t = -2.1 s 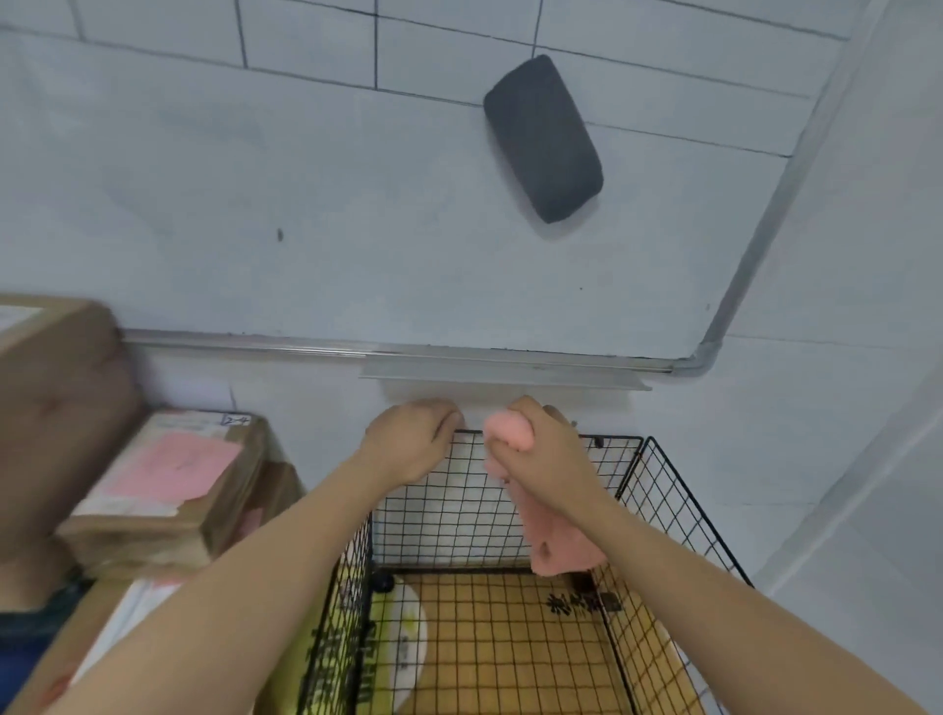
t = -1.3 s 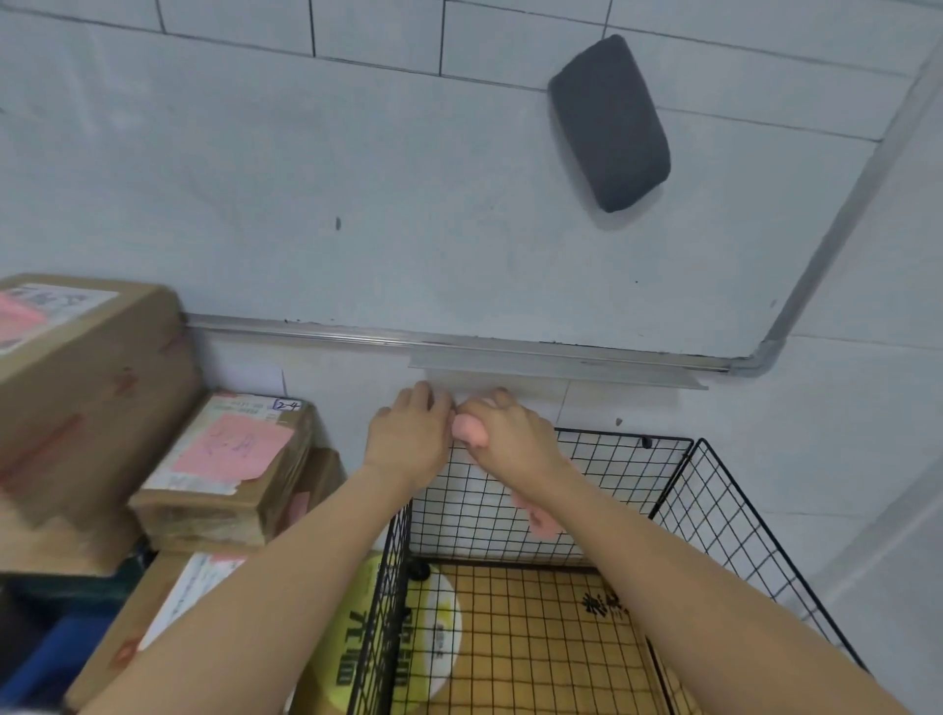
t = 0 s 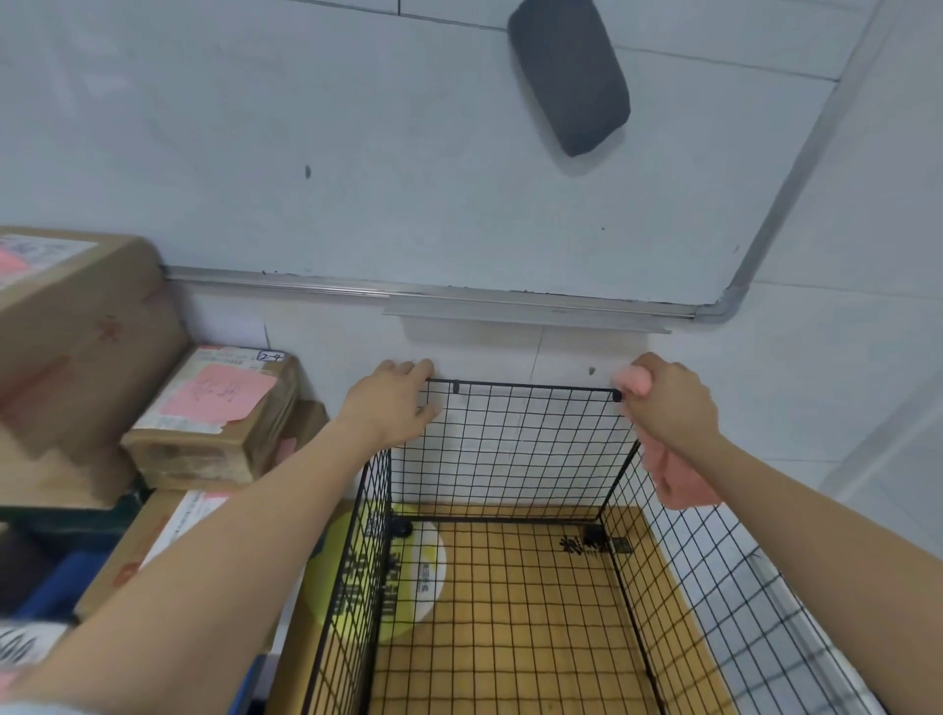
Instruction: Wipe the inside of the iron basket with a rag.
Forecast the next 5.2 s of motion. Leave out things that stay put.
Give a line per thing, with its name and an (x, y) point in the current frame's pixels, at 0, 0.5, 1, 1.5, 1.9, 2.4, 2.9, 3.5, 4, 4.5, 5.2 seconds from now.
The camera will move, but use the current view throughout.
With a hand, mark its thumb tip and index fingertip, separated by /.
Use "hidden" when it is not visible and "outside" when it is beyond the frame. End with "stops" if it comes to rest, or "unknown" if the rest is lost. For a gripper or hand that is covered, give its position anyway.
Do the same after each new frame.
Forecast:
pink rag: (659, 454) (482, 468) (427, 477) (471, 466) (448, 465) (440, 446) (408, 437) (501, 431) (621, 469) (446, 495) (534, 496)
left hand: (440, 395)/(428, 371) (433, 372)/(429, 377) (439, 373)/(433, 389) (414, 355)/(427, 369) (382, 355)/(400, 386) (424, 438)/(390, 394) (412, 477)/(391, 413) (413, 485)/(390, 417) (413, 482)/(391, 414) (414, 482)/(386, 415) (405, 483)/(389, 415)
right hand: (637, 390)/(636, 380) (456, 437)/(461, 407) (393, 433)/(415, 404) (453, 433)/(463, 407) (426, 430)/(442, 402) (421, 413)/(434, 381) (392, 413)/(401, 378) (496, 424)/(473, 401) (618, 433)/(632, 408) (433, 444)/(453, 422) (533, 453)/(533, 438)

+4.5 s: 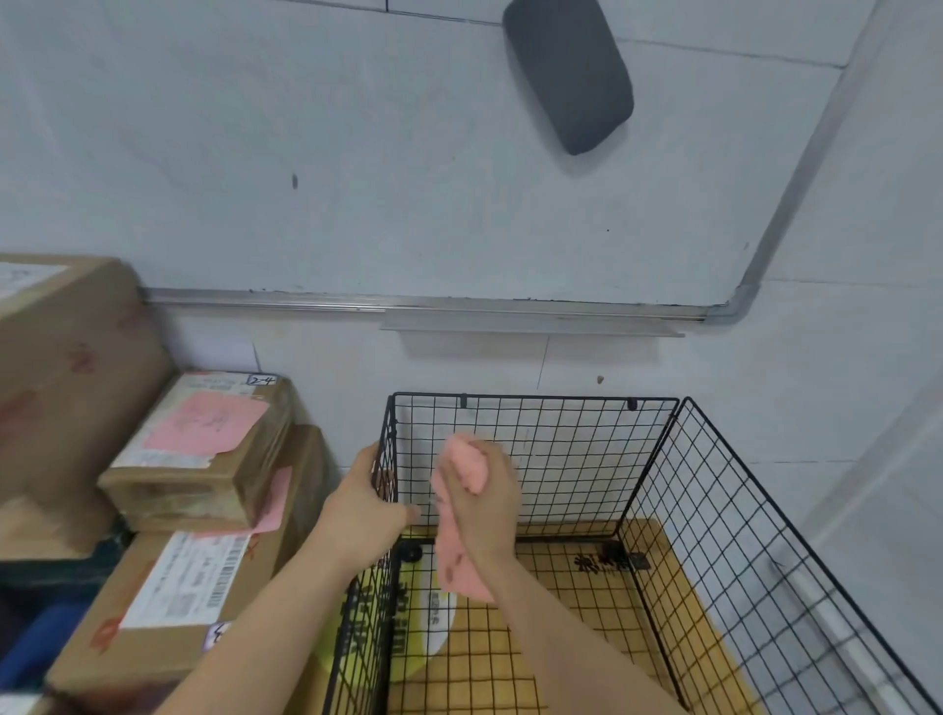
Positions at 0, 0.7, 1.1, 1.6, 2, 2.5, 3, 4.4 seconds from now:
pink rag: (454, 519) (547, 515) (599, 528) (417, 548) (524, 541) (567, 556) (416, 570) (477, 592)
left hand: (421, 508)/(387, 436) (411, 510)/(390, 436) (405, 513)/(388, 439) (397, 499)/(387, 437) (396, 496)/(391, 438) (398, 507)/(391, 440) (405, 514)/(394, 441) (395, 514)/(389, 439)
right hand: (438, 464)/(458, 439) (543, 469)/(542, 453) (623, 469)/(620, 473) (396, 510)/(394, 480) (507, 485)/(506, 487) (582, 494)/(584, 491) (409, 510)/(405, 500) (474, 533)/(478, 536)

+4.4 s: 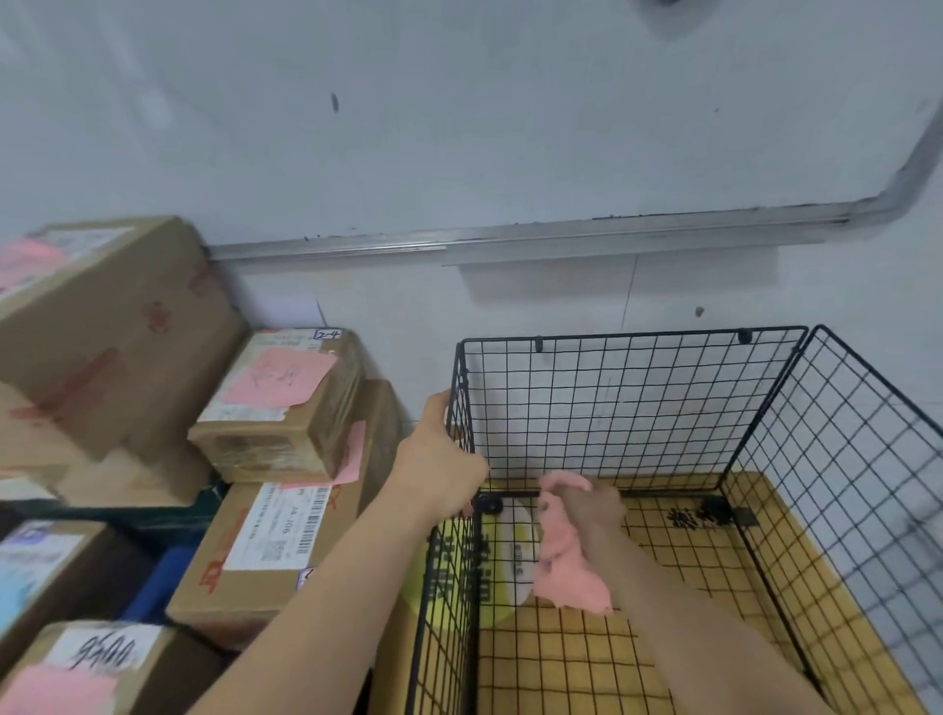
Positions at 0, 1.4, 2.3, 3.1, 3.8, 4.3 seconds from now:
pink rag: (561, 545) (501, 433) (519, 648) outside outside (544, 506)
left hand: (472, 466)/(460, 389) (463, 384)/(449, 391) (456, 389)/(465, 421) (465, 419)/(457, 433) (472, 403)/(462, 427) (468, 385)/(447, 413)
right hand: (555, 487)/(560, 489) (493, 362)/(479, 363) (454, 576)/(459, 529) outside outside (505, 434)/(511, 416)

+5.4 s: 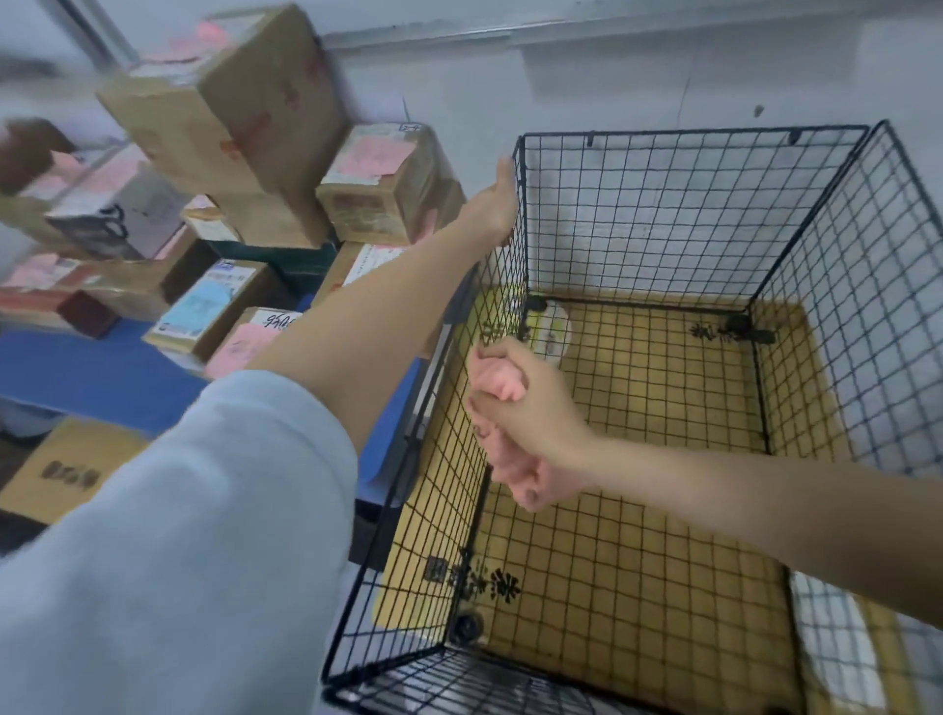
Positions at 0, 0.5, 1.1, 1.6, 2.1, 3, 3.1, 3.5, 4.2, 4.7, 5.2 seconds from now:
pink rag: (508, 439) (442, 655) (496, 530) (582, 296) (552, 285) (521, 482) (517, 495) (508, 609) (496, 642) (553, 447) (576, 315)
left hand: (510, 161)/(499, 206) (512, 155)/(507, 207) (516, 154)/(500, 203) (537, 148)/(512, 154) (534, 143)/(516, 152) (550, 204)/(506, 159) (548, 205)/(508, 160) (544, 206)/(505, 154) (537, 205)/(506, 159) (543, 176)/(505, 154) (535, 153)/(509, 152)
right hand: (469, 400)/(472, 362) (424, 664)/(380, 625) (458, 537)/(430, 507) (552, 249)/(555, 224) (534, 241)/(534, 216) (483, 447)/(472, 411) (482, 462)/(469, 429) (454, 588)/(436, 560) (456, 638)/(424, 621) (500, 443)/(491, 430) (552, 273)/(551, 266)

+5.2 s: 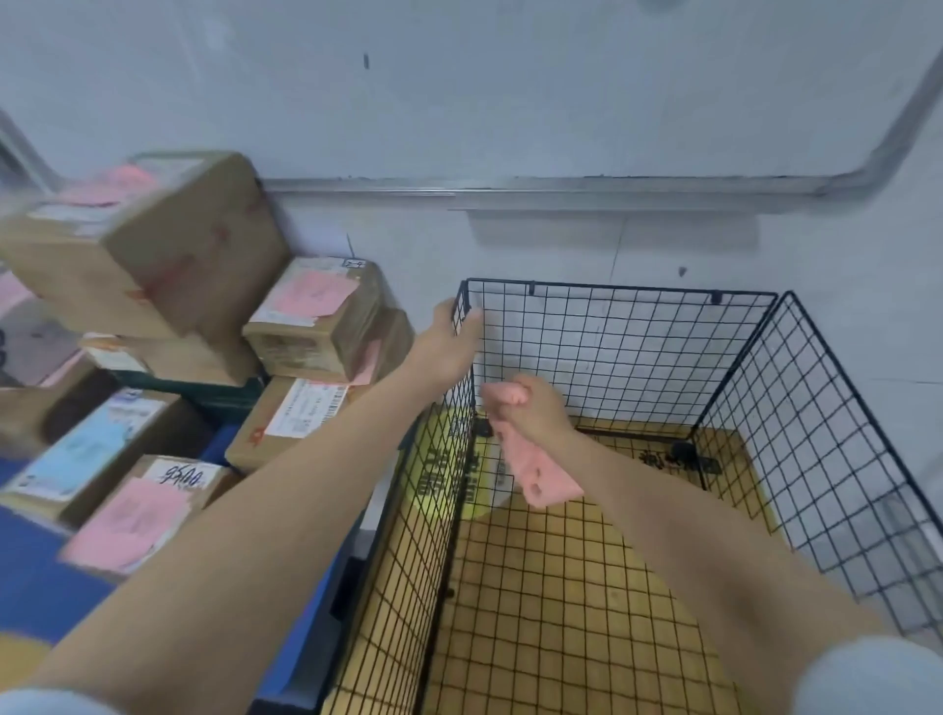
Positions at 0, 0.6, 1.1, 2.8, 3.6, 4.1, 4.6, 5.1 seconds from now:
pink rag: (526, 454) (488, 447) (478, 519) (506, 616) (493, 632) (486, 641) outside (496, 648)
right hand: (499, 408)/(498, 401) (485, 397)/(470, 400) (466, 466)/(463, 447) (457, 605)/(447, 592) unknown

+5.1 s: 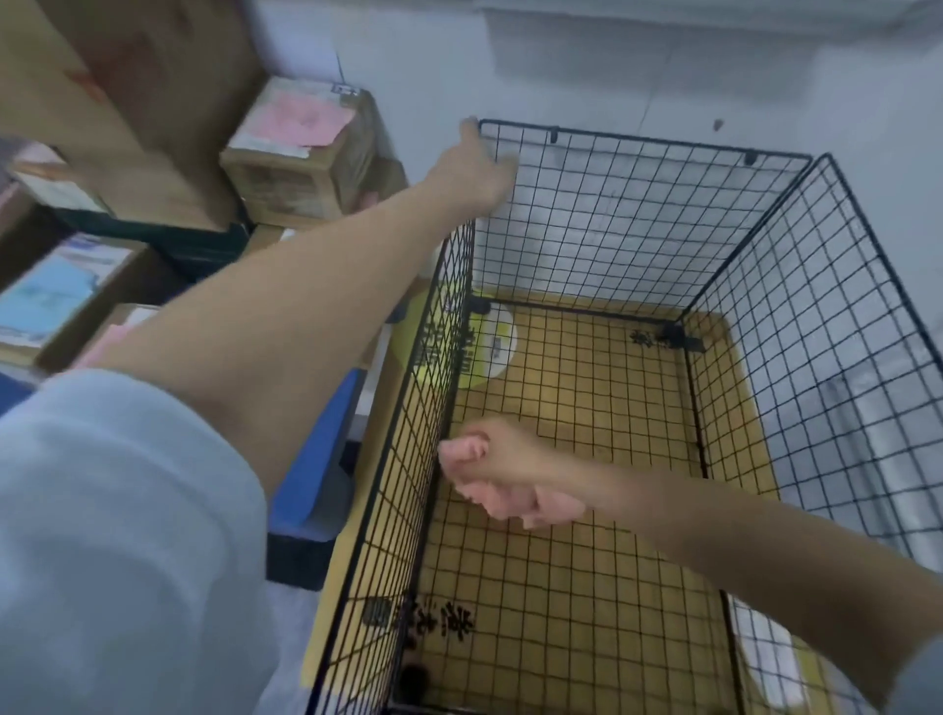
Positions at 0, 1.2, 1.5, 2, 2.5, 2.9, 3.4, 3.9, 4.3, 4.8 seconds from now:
pink rag: (501, 489) (527, 360) (640, 370) (624, 366) (498, 377) (618, 395) (641, 405) (478, 434) (548, 456) (670, 503)
left hand: (504, 151)/(466, 124) (514, 139)/(489, 113) (519, 136)/(491, 110) (518, 134)/(489, 112) (512, 134)/(487, 114) (516, 132)/(488, 109) (517, 133)/(487, 112) stops
right hand: (455, 473)/(452, 464) (508, 313)/(498, 302) (618, 327)/(610, 304) (612, 323)/(609, 297) (480, 343)/(471, 309) (618, 365)/(615, 342) (641, 368)/(641, 339) (458, 397)/(457, 362) (539, 415)/(534, 386) (666, 461)/(663, 423)

